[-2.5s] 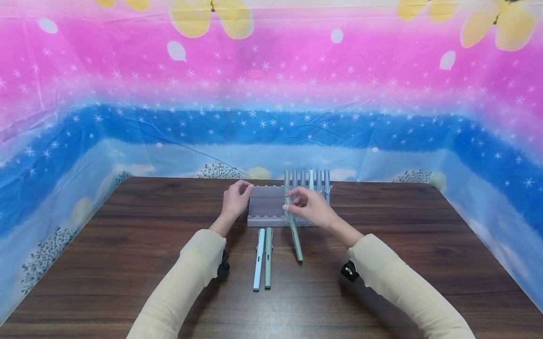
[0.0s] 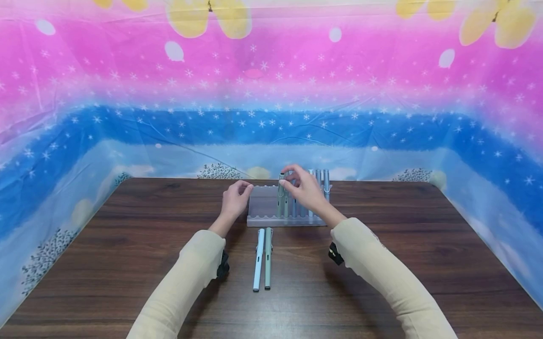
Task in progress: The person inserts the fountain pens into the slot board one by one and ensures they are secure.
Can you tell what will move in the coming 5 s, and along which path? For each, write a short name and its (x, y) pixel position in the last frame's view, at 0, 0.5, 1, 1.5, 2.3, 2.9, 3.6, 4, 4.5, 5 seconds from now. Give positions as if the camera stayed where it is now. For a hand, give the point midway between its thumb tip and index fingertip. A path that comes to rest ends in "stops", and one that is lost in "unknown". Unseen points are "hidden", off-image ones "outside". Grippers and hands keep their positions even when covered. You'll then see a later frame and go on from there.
green fountain pen: (268, 258) (268, 258) (268, 258) (268, 258) (268, 258) (268, 258) (268, 258) (268, 258) (268, 258) (289, 252)
right hand: (275, 177) (274, 179) (274, 179) (273, 178) (273, 177) (275, 197) (274, 225) (268, 232) (264, 230) (273, 232)

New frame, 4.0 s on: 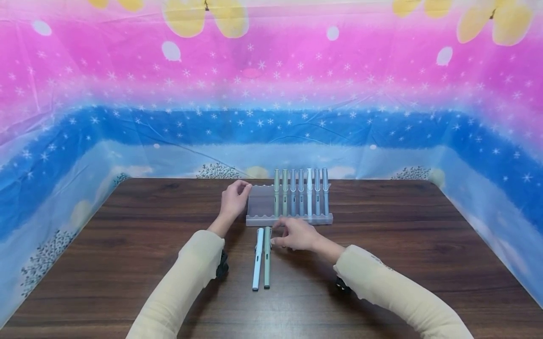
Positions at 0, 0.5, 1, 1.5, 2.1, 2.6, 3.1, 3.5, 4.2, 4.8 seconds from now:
green fountain pen: (267, 257) (267, 257) (288, 251) (290, 251) (288, 255) (291, 258) (293, 259) (293, 259) (282, 222) (277, 198)
right hand: (267, 231) (263, 230) (272, 232) (271, 230) (265, 232) (266, 233) (270, 233) (270, 229) (269, 195) (268, 173)

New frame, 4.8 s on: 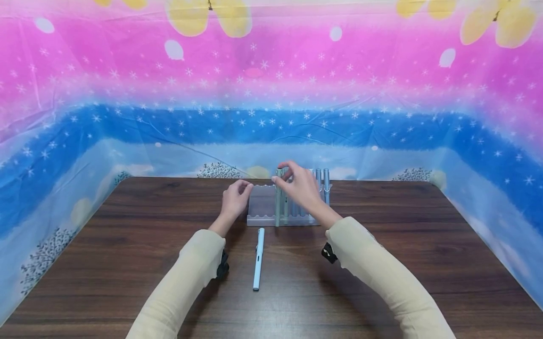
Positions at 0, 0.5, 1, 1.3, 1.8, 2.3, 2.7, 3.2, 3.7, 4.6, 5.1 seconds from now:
right hand: (269, 172) (270, 167) (266, 175) (265, 177) (265, 177) (266, 178) (266, 177) (264, 177) (264, 177) (271, 182) (272, 205)

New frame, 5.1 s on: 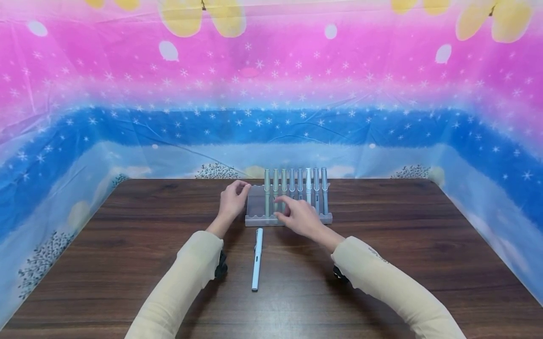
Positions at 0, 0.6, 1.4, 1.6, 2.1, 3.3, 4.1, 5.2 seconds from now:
light blue fountain pen: (257, 259) (257, 259) (257, 259) (258, 259) (265, 261) (283, 244) (276, 214) (265, 192)
right hand: (269, 205) (264, 222) (255, 229) (253, 229) (254, 234) (265, 215) (267, 187) (262, 169)

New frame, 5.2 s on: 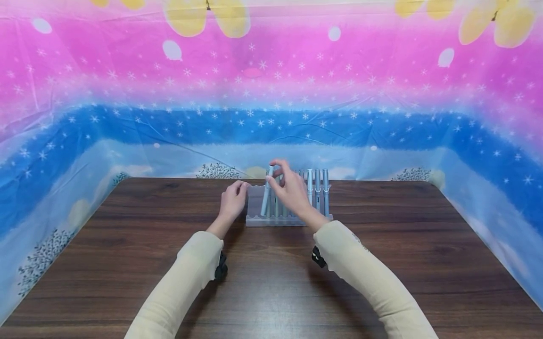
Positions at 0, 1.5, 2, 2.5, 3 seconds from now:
right hand: (264, 170) (256, 179) stops

